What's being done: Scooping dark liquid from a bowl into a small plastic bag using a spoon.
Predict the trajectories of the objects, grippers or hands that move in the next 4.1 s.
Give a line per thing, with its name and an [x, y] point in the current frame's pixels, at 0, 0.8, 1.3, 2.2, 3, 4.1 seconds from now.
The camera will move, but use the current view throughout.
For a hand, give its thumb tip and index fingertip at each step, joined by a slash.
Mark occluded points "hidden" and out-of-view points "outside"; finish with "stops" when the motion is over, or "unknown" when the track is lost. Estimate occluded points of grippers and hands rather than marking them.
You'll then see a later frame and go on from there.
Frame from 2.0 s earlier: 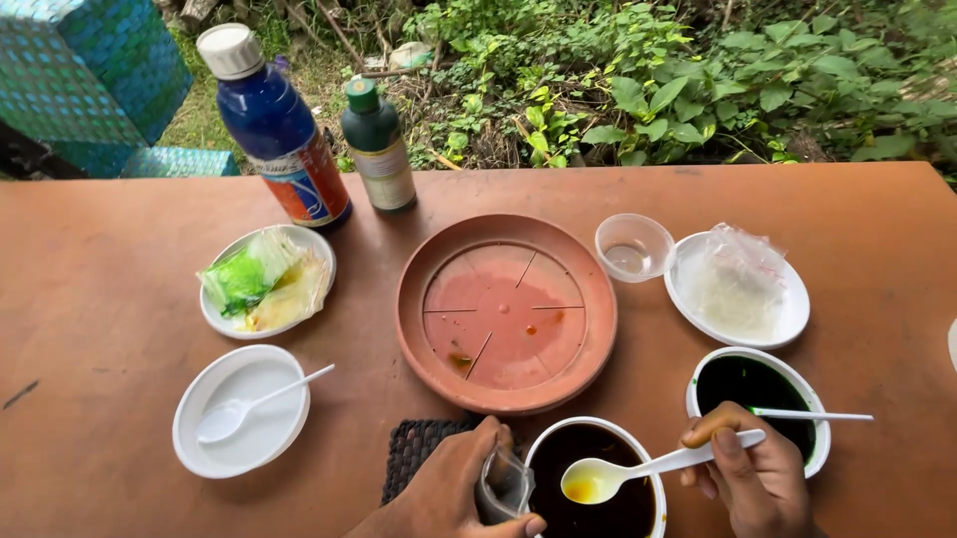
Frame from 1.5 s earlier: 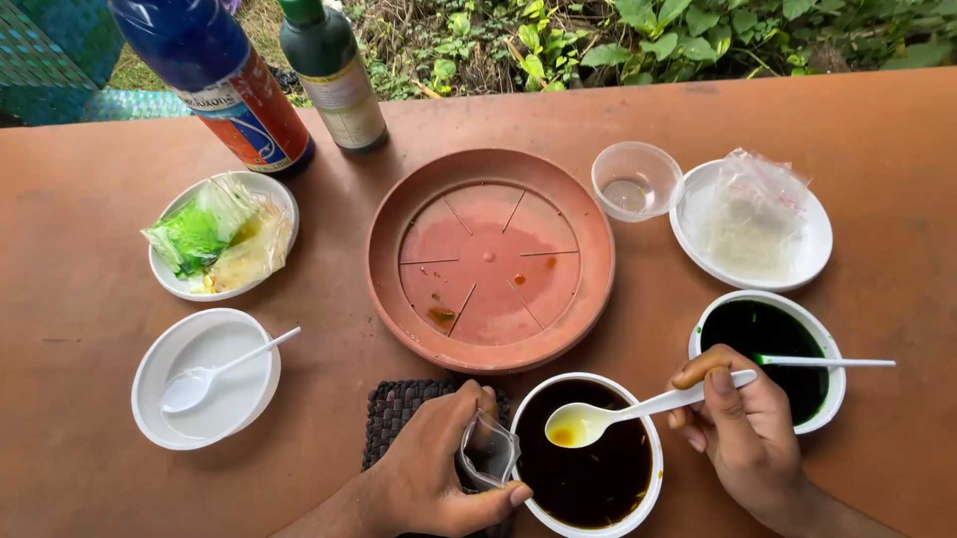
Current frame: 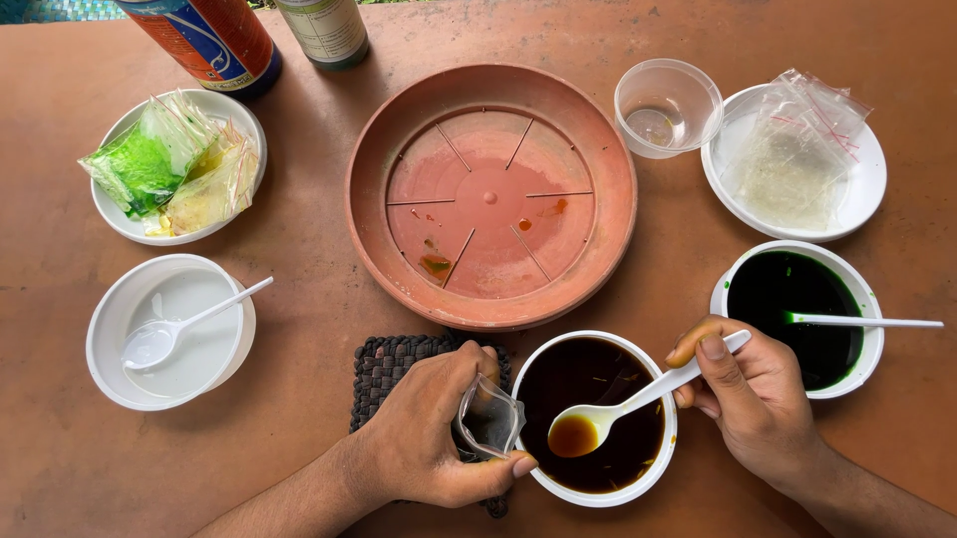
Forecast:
white plastic spoon: [640, 399] [645, 408] [653, 407] [653, 370] [607, 423] [652, 390]
right hand: [704, 337]/[670, 367] [705, 337]/[674, 370] [717, 331]/[686, 370] [761, 291]/[720, 320] [702, 409]/[660, 392] [740, 331]/[701, 363]

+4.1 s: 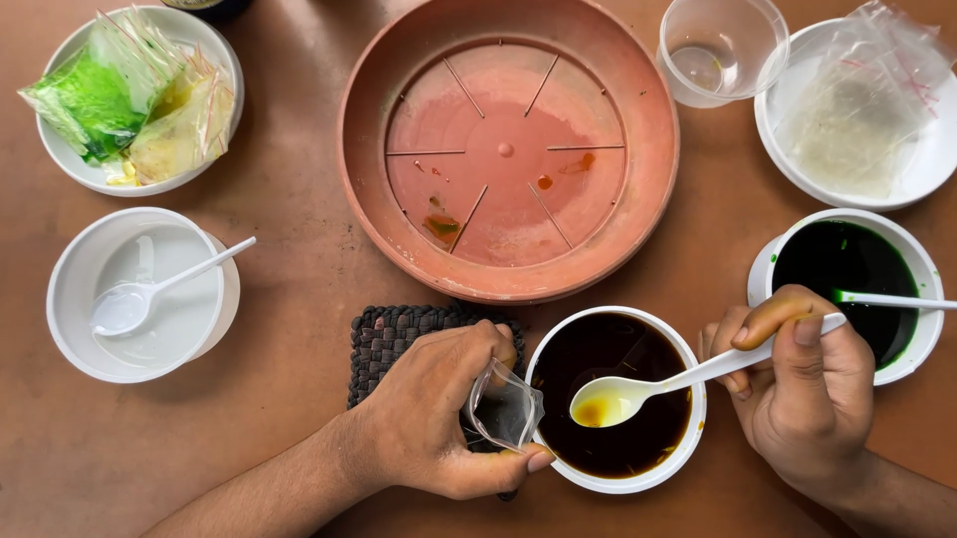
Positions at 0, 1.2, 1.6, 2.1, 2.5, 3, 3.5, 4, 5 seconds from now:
white plastic spoon: [688, 378] [692, 407] [707, 396] [688, 361] [616, 453] [589, 473] [578, 383] [687, 330] [647, 354]
left hand: [548, 459]/[490, 391] [552, 457]/[489, 390] [549, 456]/[493, 386] [544, 460]/[501, 383] [547, 465]/[502, 387] [548, 453]/[499, 376] [549, 446]/[503, 361] [549, 446]/[496, 366] [554, 448]/[496, 371]
right hand: [805, 318]/[746, 350] [770, 313]/[729, 365] [813, 300]/[762, 346] [853, 278]/[781, 313] [720, 449]/[651, 414] [613, 497]/[624, 475] [655, 385]/[657, 387] [729, 309]/[780, 313] [681, 331]/[708, 341]

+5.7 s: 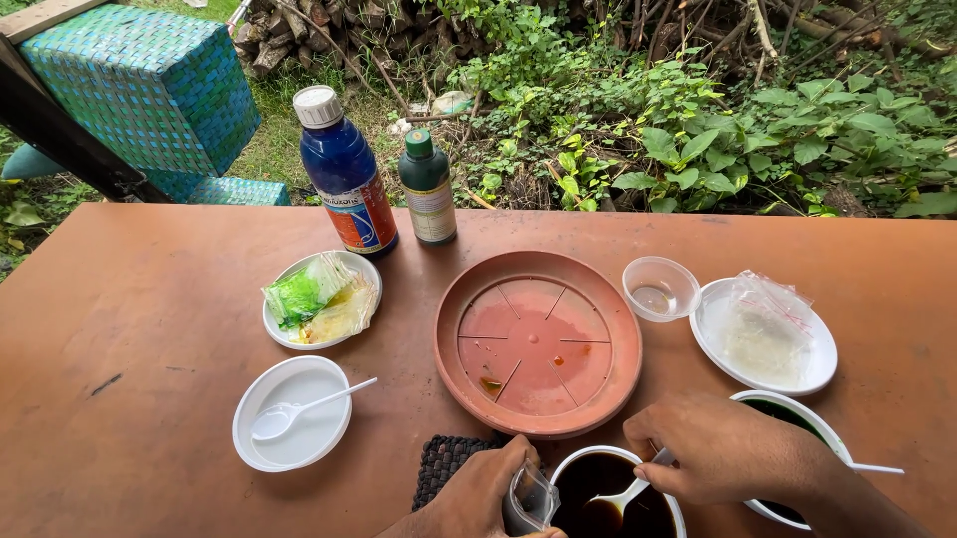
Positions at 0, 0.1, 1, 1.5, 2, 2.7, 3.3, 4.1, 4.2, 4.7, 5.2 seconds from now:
white plastic spoon: [631, 492] [633, 494] [642, 495] [647, 492] [650, 488] [657, 482] [657, 471] [629, 452] [624, 457] [583, 472] [655, 457]
right hand: [643, 472]/[655, 475] [648, 474]/[658, 476] [655, 474]/[667, 480] [659, 467]/[682, 473] [673, 464]/[704, 462] [677, 458]/[711, 458] [677, 447]/[715, 452] [660, 444]/[673, 443] [654, 450]/[667, 446] [619, 473]/[646, 470] [680, 438]/[707, 446]

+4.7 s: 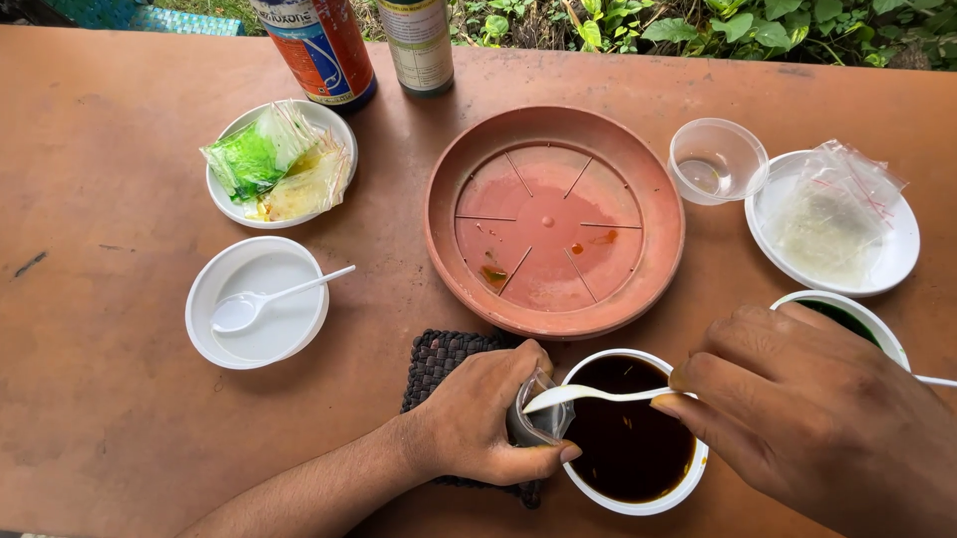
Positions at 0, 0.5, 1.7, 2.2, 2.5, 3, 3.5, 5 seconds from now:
white plastic spoon: [613, 396] [692, 369] [652, 418] [676, 432] [684, 433] [693, 419] [673, 367] [674, 369]
right hand: [664, 402]/[698, 399] [730, 351]/[760, 361] [675, 401]/[704, 405] [689, 409]/[729, 411] [694, 405]/[725, 414] [716, 399]/[759, 394] [704, 345]/[734, 356] [700, 353]/[759, 361]

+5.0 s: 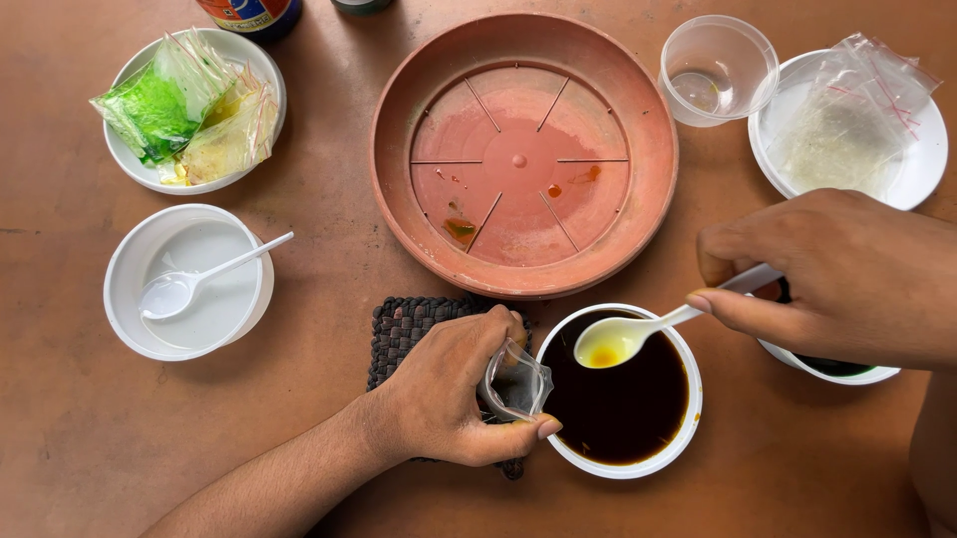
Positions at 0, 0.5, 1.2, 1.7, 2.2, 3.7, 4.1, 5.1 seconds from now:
white plastic spoon: [668, 320] [628, 334] [635, 377] [669, 384] [693, 360] [602, 360] [688, 312] [635, 360]
right hand: [697, 301]/[764, 306] [654, 322]/[712, 321] [658, 361]/[699, 359] [681, 361]/[723, 357] [714, 336]/[772, 329] [656, 351]/[685, 335] [718, 294]/[766, 301] [660, 346]/[706, 339]

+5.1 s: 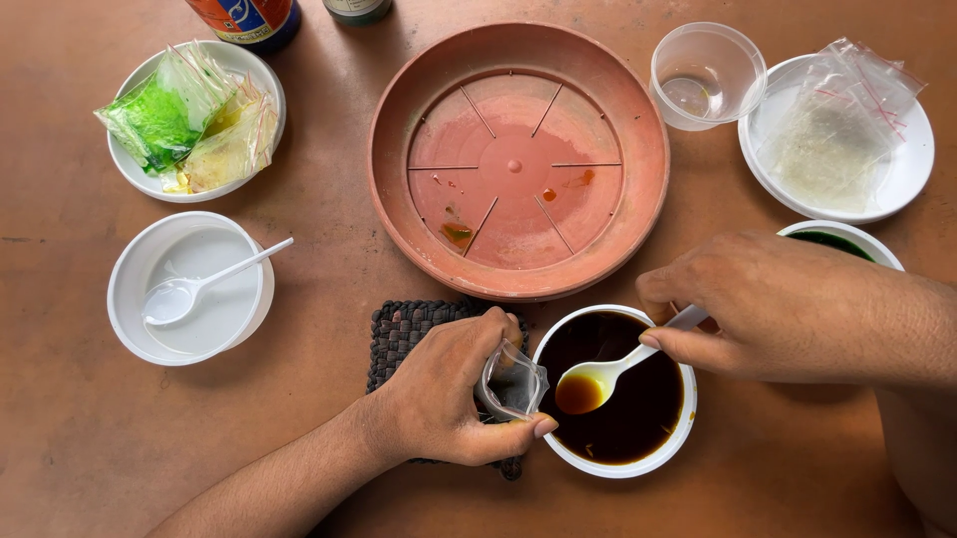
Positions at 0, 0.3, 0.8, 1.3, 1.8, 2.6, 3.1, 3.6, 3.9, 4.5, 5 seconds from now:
white plastic spoon: [630, 360] [627, 374] [640, 379] [663, 336] [603, 347] [659, 314] [634, 324] [616, 366] [622, 378] [663, 376] [677, 358]
right hand: [654, 346]/[698, 338] [651, 360]/[685, 357] [660, 363]/[707, 356] [701, 313]/[734, 321] [653, 335]/[679, 328] [696, 299]/[737, 303] [659, 312]/[718, 307] [639, 349]/[684, 342] [644, 362]/[689, 357] [673, 354]/[720, 342] [690, 333]/[753, 328]

